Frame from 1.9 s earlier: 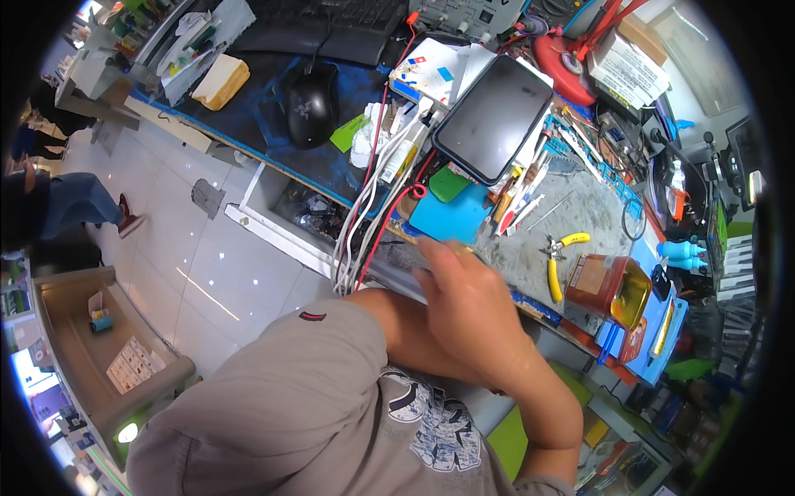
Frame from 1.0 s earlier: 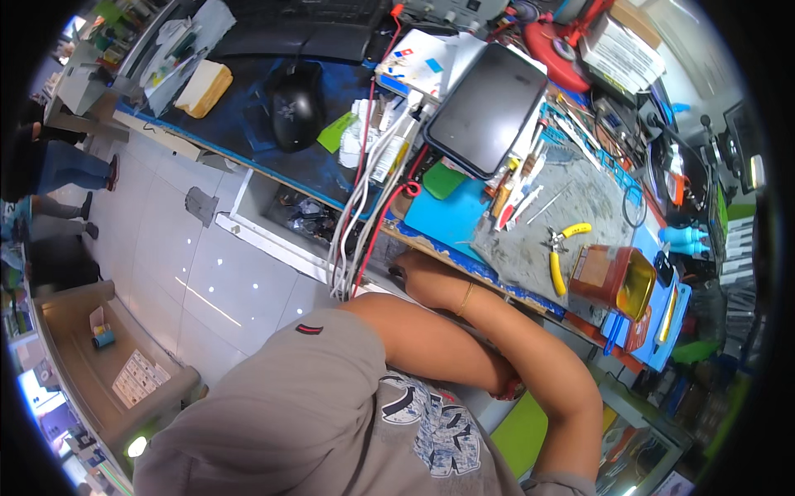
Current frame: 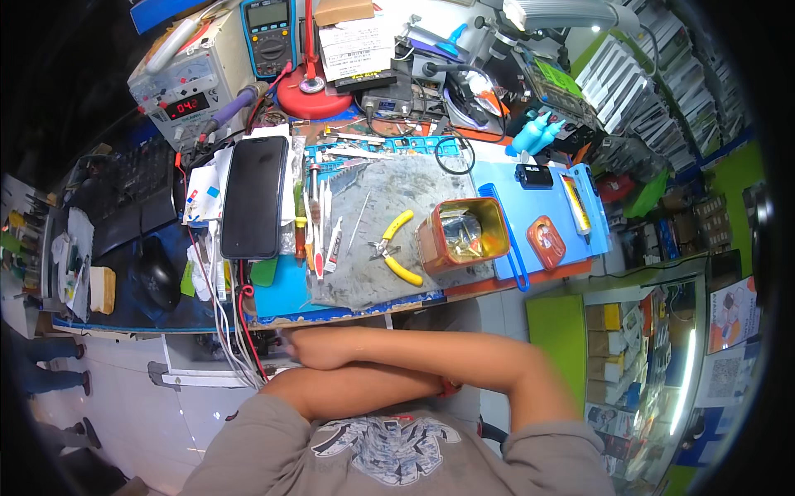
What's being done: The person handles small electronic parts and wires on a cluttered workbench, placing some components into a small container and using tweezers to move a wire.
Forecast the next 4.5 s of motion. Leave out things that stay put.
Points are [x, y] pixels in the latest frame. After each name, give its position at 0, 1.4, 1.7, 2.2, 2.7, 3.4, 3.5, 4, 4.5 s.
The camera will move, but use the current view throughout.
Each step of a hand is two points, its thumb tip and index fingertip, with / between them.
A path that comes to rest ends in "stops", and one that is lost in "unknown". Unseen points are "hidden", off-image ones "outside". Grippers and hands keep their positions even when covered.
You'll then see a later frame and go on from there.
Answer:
small flat metallic phone part: hidden hidden [501, 120] [387, 358] hidden hidden hidden hidden hidden
left hand: [448, 390]/[453, 378] [444, 375]/[450, 362] [447, 376]/[454, 363] [468, 382]/[468, 376] [446, 389]/[448, 381] [451, 395]/[455, 389] [456, 393]/[462, 386] [443, 395]/[449, 387] [445, 392]/[450, 383]
right hand: [286, 352]/[285, 342] [455, 136]/[455, 130] [499, 133]/[504, 137] [404, 368]/[403, 361] [241, 399]/[241, 389] [458, 121]/[453, 115] [444, 123]/[439, 115] [463, 121]/[465, 117] [466, 138]/[447, 125]

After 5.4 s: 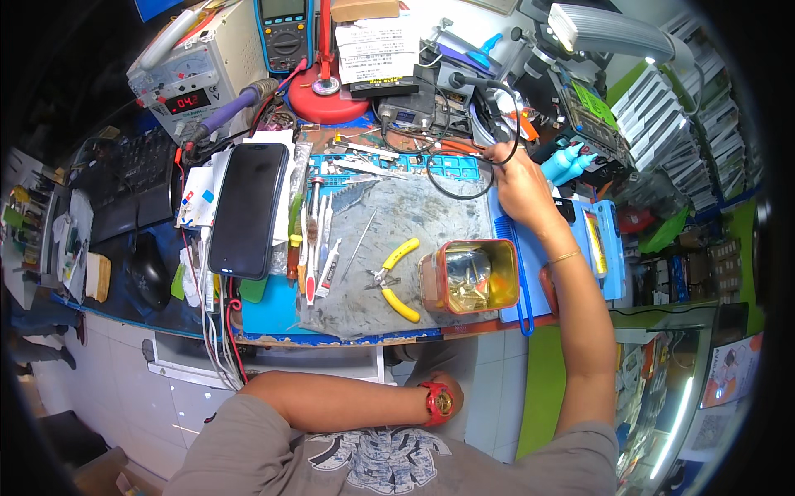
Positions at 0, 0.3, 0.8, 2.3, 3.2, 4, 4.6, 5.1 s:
left hand: [430, 419]/[440, 402] [431, 419]/[441, 404] [426, 420]/[440, 402] [435, 408]/[442, 396] [437, 404]/[441, 395] [420, 415]/[438, 398] [426, 409]/[438, 397] [444, 425]/[451, 407]
right hand: [501, 167]/[491, 154] [508, 174]/[491, 160] [523, 162]/[514, 152] [475, 165]/[466, 153] [499, 181]/[505, 162] [485, 179]/[498, 156] [478, 174]/[493, 166] [492, 169]/[495, 162]

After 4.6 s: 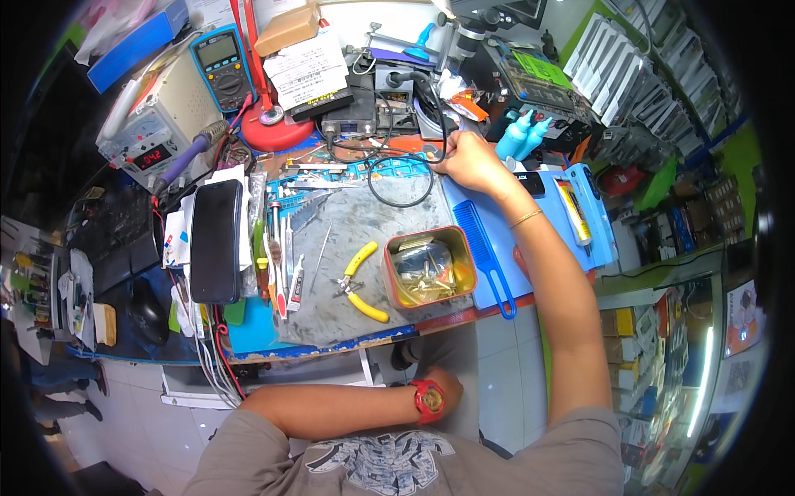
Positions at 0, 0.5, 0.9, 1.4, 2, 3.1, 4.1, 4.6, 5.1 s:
dark oval phone camera cover: hidden hidden hidden [481, 346] [399, 415] [162, 366] hidden hidden hidden
left hand: [435, 406]/[445, 393] [450, 420]/[454, 401] [384, 446]/[382, 422] [376, 428]/[378, 416] [376, 430]/[382, 429] [172, 377]/[169, 378] [181, 376]/[178, 368] [288, 421]/[283, 406] [62, 276]/[61, 279]
right hand: [436, 166]/[450, 155] [448, 158]/[452, 150] [445, 156]/[455, 152] [499, 350]/[498, 360] [424, 420]/[422, 432] [440, 400]/[444, 392] [482, 152]/[482, 144] [310, 423]/[304, 420] [393, 411]/[389, 393]

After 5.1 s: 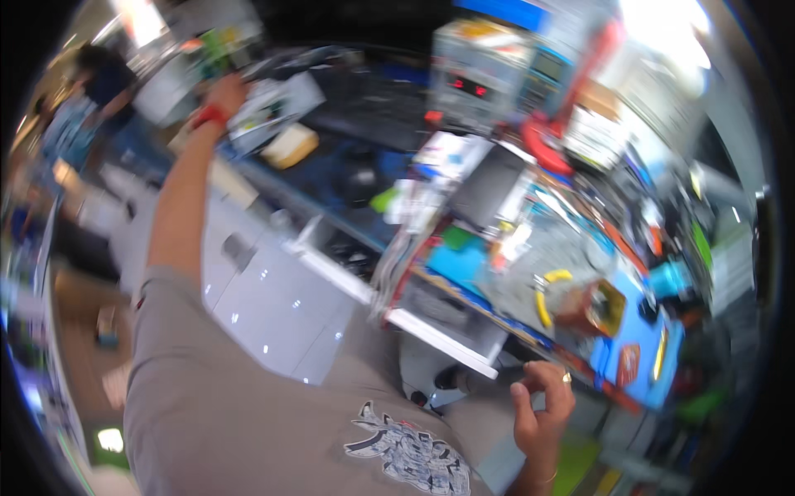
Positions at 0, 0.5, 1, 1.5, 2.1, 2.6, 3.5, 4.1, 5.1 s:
left hand: [244, 84]/[237, 85] [250, 93]/[244, 95] [219, 145]/[213, 137] [420, 341]/[429, 329] [445, 344]/[451, 333] [447, 349]/[455, 338] [450, 349]/[456, 341] [453, 349]/[458, 339] [456, 353]/[458, 345]
right hand: [516, 386]/[533, 368] [637, 331]/[640, 328] [633, 272]/[627, 265] [630, 270]/[628, 266] [614, 253]/[617, 253] [636, 266]/[637, 266] [613, 301]/[615, 290] [567, 193]/[570, 191] [552, 188]/[563, 191]

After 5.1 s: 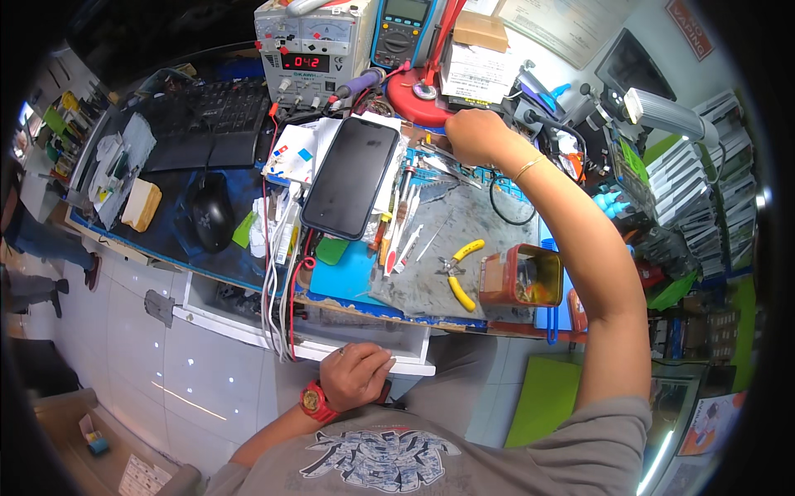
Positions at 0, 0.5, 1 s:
thin black wire piece: hidden [469, 135] [307, 350]
left hand: [389, 361]/[387, 354] [368, 370]/[365, 357] [272, 323]/[286, 324]
right hand: [451, 146]/[465, 145] [471, 134]/[477, 132] [377, 323]/[375, 306]

